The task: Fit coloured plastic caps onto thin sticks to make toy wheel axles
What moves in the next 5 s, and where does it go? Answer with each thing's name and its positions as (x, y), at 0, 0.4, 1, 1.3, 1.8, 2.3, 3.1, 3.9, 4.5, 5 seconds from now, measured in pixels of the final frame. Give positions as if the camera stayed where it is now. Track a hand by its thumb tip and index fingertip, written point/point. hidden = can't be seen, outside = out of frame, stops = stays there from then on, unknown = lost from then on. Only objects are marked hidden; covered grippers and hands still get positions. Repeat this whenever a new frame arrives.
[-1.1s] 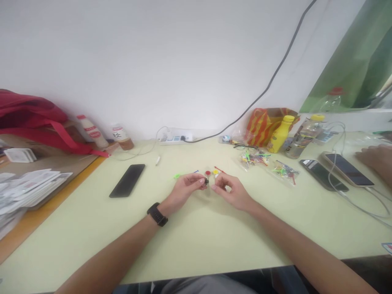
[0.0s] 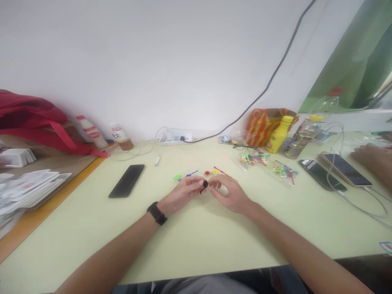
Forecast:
black stick with black cap: (205, 185) (205, 183) (196, 172) (196, 171) (196, 171) (197, 172) (197, 171) (192, 177) stops
white stick: hidden hidden (223, 184) (224, 182) (223, 170) (224, 174) (223, 178) (222, 178) (211, 177) (212, 180)
white cap: (217, 177) (217, 177) (217, 177) (217, 177) (217, 177) (217, 177) (218, 181) (219, 180) (212, 187) (212, 187)
left hand: (205, 183)/(207, 185) (204, 182)/(206, 185) (194, 171)/(197, 172) (194, 171)/(198, 170) (195, 172)/(199, 170) (195, 171)/(199, 170) (194, 172)/(196, 169) (201, 180)/(199, 176) (202, 181)/(206, 174) (205, 185)/(208, 184)
right hand: (212, 189)/(209, 188) (216, 181)/(214, 187) (225, 179)/(223, 181) (227, 179)/(224, 180) (229, 170)/(228, 171) (230, 176)/(226, 177) (228, 178)/(225, 182) (223, 180)/(221, 180) (220, 177)/(218, 181) (219, 181)/(218, 181)

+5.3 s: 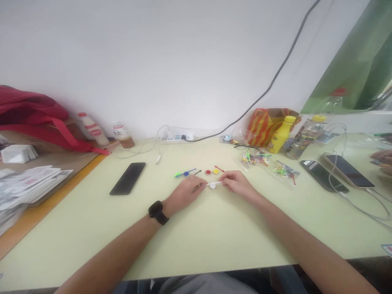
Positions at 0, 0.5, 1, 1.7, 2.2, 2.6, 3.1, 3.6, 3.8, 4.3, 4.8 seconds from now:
white stick: (213, 184) (214, 184) (213, 184) (210, 186) (209, 188) (209, 185) (207, 180) (206, 179) (204, 175) (208, 182) (207, 182)
white cap: (213, 186) (213, 186) (213, 186) (213, 185) (211, 185) (208, 183) (207, 178) (206, 178) (204, 175) (207, 180) (207, 182)
left hand: (208, 187)/(211, 187) (206, 188)/(216, 187) (207, 191)/(215, 190) (202, 179)/(208, 175) (201, 177)/(209, 175) (208, 184)/(211, 179) (206, 180)/(205, 177) (205, 178)/(206, 175) (201, 175)/(203, 173) (206, 180)/(208, 177) (206, 181)/(208, 179)
right hand: (223, 183)/(220, 183) (219, 184)/(219, 184) (216, 185)/(218, 186) (213, 188)/(215, 188) (212, 189)/(212, 187) (212, 188)/(208, 176) (221, 171)/(218, 187) (224, 168)/(228, 179) (233, 162)/(238, 172) (217, 181)/(215, 178) (212, 186)/(212, 171)

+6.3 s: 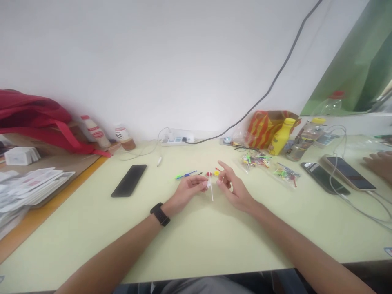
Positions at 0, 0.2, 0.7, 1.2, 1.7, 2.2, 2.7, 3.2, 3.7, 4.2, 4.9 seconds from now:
white stick: (211, 189) (208, 185) (211, 187) (210, 188) (209, 186) (209, 189) (208, 189) (194, 176) stops
white cap: (209, 184) (208, 185) (210, 185) (208, 185) (209, 185) (209, 185) (204, 192) (199, 187) (194, 182) (189, 177) (189, 177)
yellow stick: (240, 191) (240, 191) (240, 191) (240, 191) (240, 191) (240, 191) (240, 191) (237, 187) (234, 184) (228, 175) (224, 175)
left hand: (208, 184)/(209, 182) (208, 184)/(208, 183) (210, 185)/(209, 183) (207, 183)/(207, 183) (208, 184)/(208, 183) (207, 183)/(210, 181) (207, 194)/(209, 194) (192, 179)/(193, 180) (190, 178)/(198, 174) (203, 192)/(208, 195) (205, 193)/(210, 197)
right hand: (220, 183)/(218, 164) (218, 183)/(218, 194) (211, 190)/(213, 187) (215, 191)/(213, 171) (211, 191)/(213, 188) (212, 192)/(209, 175) (230, 178)/(237, 184) (240, 193)/(243, 192) (229, 182)/(228, 177) (226, 174)/(223, 175) (225, 174)/(220, 176)

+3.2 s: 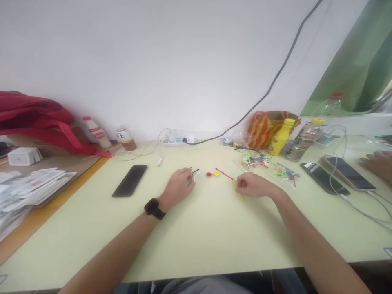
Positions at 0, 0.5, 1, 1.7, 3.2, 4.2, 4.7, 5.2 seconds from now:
white cap: (199, 186) (194, 181) (189, 177) stops
yellow stick: (236, 187) (234, 184) (227, 175) (224, 175) (218, 184) (211, 184) stops
yellow cap: (217, 174) (217, 174) (217, 174) (217, 174) (210, 187) stops
left hand: (192, 179)/(194, 180) (190, 178)/(198, 174) (203, 191)/(208, 195) (205, 193)/(210, 197) (212, 192)/(214, 187) (210, 191)/(213, 185) (209, 189)/(212, 185) (209, 191)/(210, 188)
right hand: (240, 192)/(243, 192) (229, 182)/(228, 177) (226, 174)/(223, 175) (225, 174)/(220, 176) (217, 185)/(218, 189) (215, 191)/(207, 183) (216, 188)/(214, 184) (215, 184)/(213, 183)

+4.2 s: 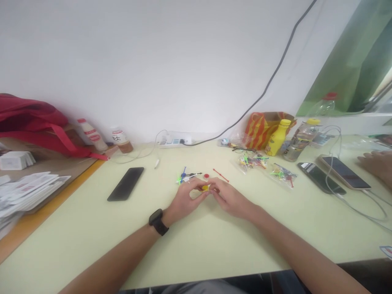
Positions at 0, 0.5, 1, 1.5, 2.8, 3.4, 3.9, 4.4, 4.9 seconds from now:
left hand: (208, 194)/(211, 187) (207, 192)/(209, 188) (206, 193)/(208, 190) (210, 194)/(213, 191) (207, 191)/(206, 187) (205, 187)/(203, 183) (206, 190)/(206, 186) (206, 190)/(205, 186) (205, 185)/(206, 184)
right hand: (213, 193)/(205, 186) (213, 191)/(212, 186) (213, 186)/(211, 185) (215, 181)/(213, 179) (210, 188)/(212, 185) (219, 177)/(230, 196) (209, 191)/(209, 185) (214, 183)/(220, 163) (215, 187)/(212, 170)

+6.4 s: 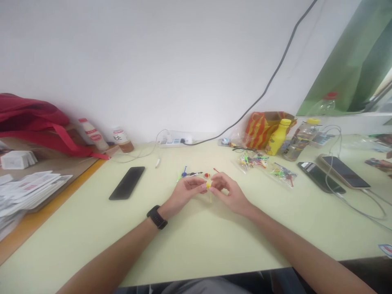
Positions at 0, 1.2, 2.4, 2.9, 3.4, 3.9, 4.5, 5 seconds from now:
yellow stick: (209, 188) (208, 187) (208, 186) (210, 196) (197, 194) (196, 185) (195, 183) (195, 181)
yellow cap: (209, 185) (208, 186) (208, 185) (205, 194) (200, 191) (199, 187) hidden hidden
red stick: (217, 171) (217, 171) (217, 171) (220, 175) (218, 176) (214, 176) (214, 178) (208, 187)
red cap: (207, 175) (207, 175) (207, 175) (207, 175) (207, 175) (207, 175) (209, 178) (204, 190)
left hand: (208, 187)/(208, 184) (206, 185)/(207, 183) (207, 185)/(208, 183) (210, 194)/(208, 193) (199, 184)/(202, 184) (200, 183)/(201, 179) (201, 187)/(202, 182) (205, 194)/(204, 192)
right hand: (211, 188)/(211, 183) (213, 189)/(211, 174) (213, 187)/(212, 184) (225, 182)/(223, 183) (226, 179)/(224, 182) (220, 180)/(219, 182) (223, 184)/(221, 184) (214, 188)/(215, 187)

